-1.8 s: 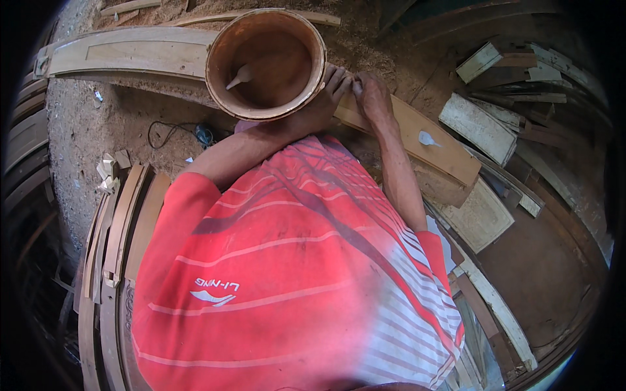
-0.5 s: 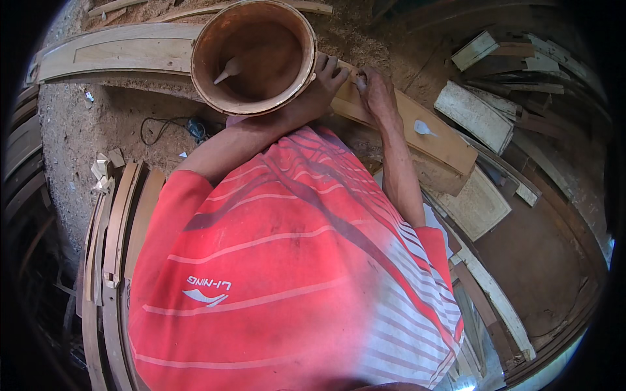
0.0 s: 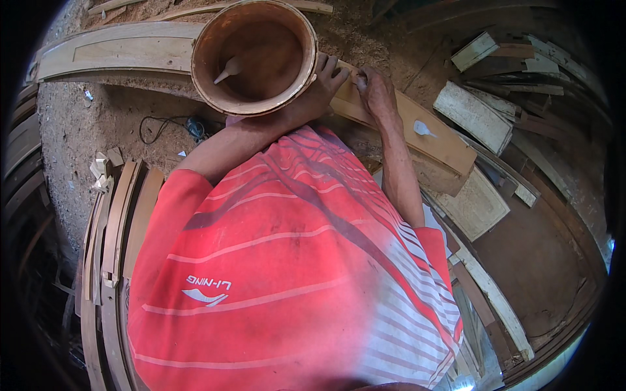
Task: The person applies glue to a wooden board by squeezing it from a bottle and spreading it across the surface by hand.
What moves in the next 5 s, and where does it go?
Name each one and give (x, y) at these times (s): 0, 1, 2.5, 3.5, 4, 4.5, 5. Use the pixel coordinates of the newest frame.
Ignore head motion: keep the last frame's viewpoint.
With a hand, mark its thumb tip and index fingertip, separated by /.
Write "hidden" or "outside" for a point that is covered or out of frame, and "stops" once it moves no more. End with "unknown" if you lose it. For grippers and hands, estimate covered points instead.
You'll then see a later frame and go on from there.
right hand: (357, 78)/(360, 73) (357, 77)/(360, 72) (364, 89)/(365, 80) (356, 82)/(356, 75) (355, 96)/(357, 79) (357, 87)/(356, 74) (356, 89)/(358, 73)

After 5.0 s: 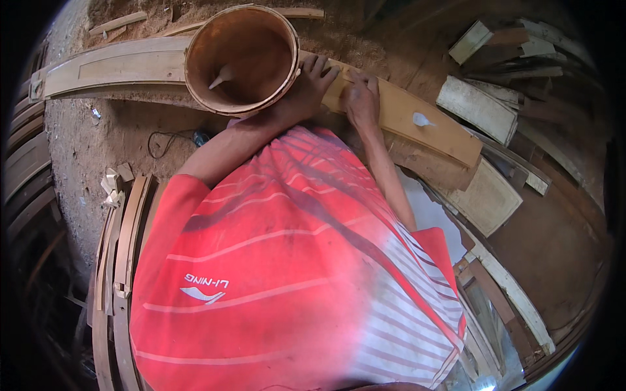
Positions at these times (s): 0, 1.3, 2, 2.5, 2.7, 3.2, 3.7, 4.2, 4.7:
left hand: (325, 110)/(337, 68) (326, 105)/(331, 64) (325, 108)/(330, 65) (325, 107)/(329, 62) (326, 107)/(333, 61) (314, 97)/(333, 61) (314, 95)/(330, 68) (317, 110)/(334, 71) (315, 104)/(337, 73)
right hand: (351, 86)/(351, 71) (344, 86)/(342, 69) (342, 94)/(337, 77) (341, 85)/(338, 68) (347, 91)/(344, 73) (346, 91)/(345, 73) (347, 91)/(347, 77) (346, 97)/(348, 76) (344, 100)/(347, 77)

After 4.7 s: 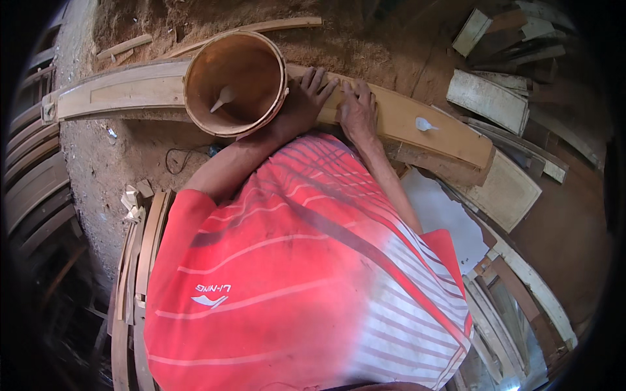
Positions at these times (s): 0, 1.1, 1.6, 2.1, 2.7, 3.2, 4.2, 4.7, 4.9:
small white glue bottle: (424, 124) (424, 124) (424, 124) (424, 124) (424, 124) (424, 124) (388, 113) (370, 103) (366, 103)
left hand: (320, 111)/(337, 78) (323, 115)/(332, 76) (326, 115)/(329, 74) (330, 127)/(315, 71) (330, 114)/(316, 74) (324, 112)/(309, 75) (332, 107)/(332, 79) (334, 118)/(313, 82) (335, 124)/(314, 86)
right hand: (347, 104)/(347, 81) (335, 108)/(347, 83) (333, 106)/(341, 82) (346, 108)/(357, 88) (354, 110)/(361, 98) (387, 149)/(393, 149) (377, 115)/(383, 110) (368, 109)/(369, 100) (365, 109)/(367, 100)

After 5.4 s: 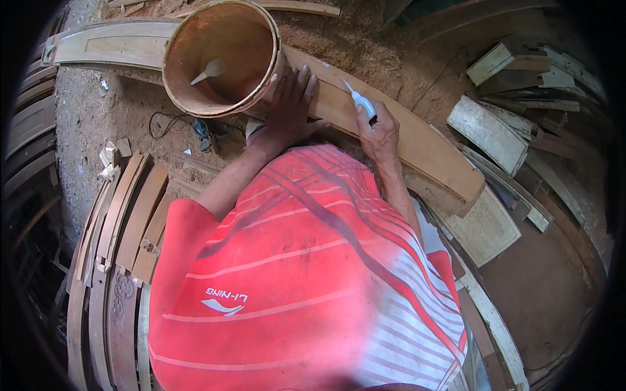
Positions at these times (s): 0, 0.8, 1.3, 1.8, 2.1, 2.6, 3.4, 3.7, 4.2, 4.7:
small white glue bottle: (363, 105) (362, 103) (362, 105) (373, 111) (372, 110) (372, 110) (339, 120) (217, 120) (146, 110) (173, 119)
right hand: (360, 107)/(365, 105) (359, 105)/(363, 102) (359, 106)/(363, 102) (370, 110)/(374, 111) (369, 110)/(373, 111) (369, 111)/(374, 110) (345, 131)/(342, 118) (257, 109)/(257, 94) (244, 60)/(247, 57) (215, 36)/(217, 33)

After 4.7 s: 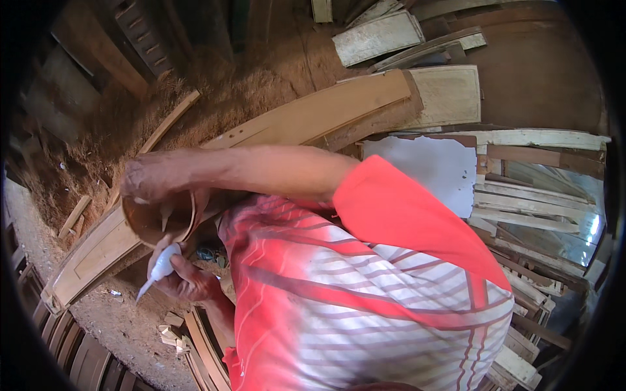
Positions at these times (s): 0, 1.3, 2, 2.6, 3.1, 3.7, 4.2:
small white glue bottle: (163, 262) (271, 144) (274, 143) (275, 142) (278, 141) (283, 136) hidden
left hand: (171, 256)/(159, 246) (281, 138)/(279, 139) (283, 136)/(282, 138) (285, 134)/(282, 138) (288, 133)/(284, 136) (291, 140)/(285, 133) (308, 133)/(303, 121)
right hand: (143, 197)/(143, 194) (381, 79)/(380, 81) (381, 79)/(380, 80) (382, 79)/(381, 79) (383, 79)/(381, 77) (356, 70)/(351, 68) (173, 184)/(158, 179)

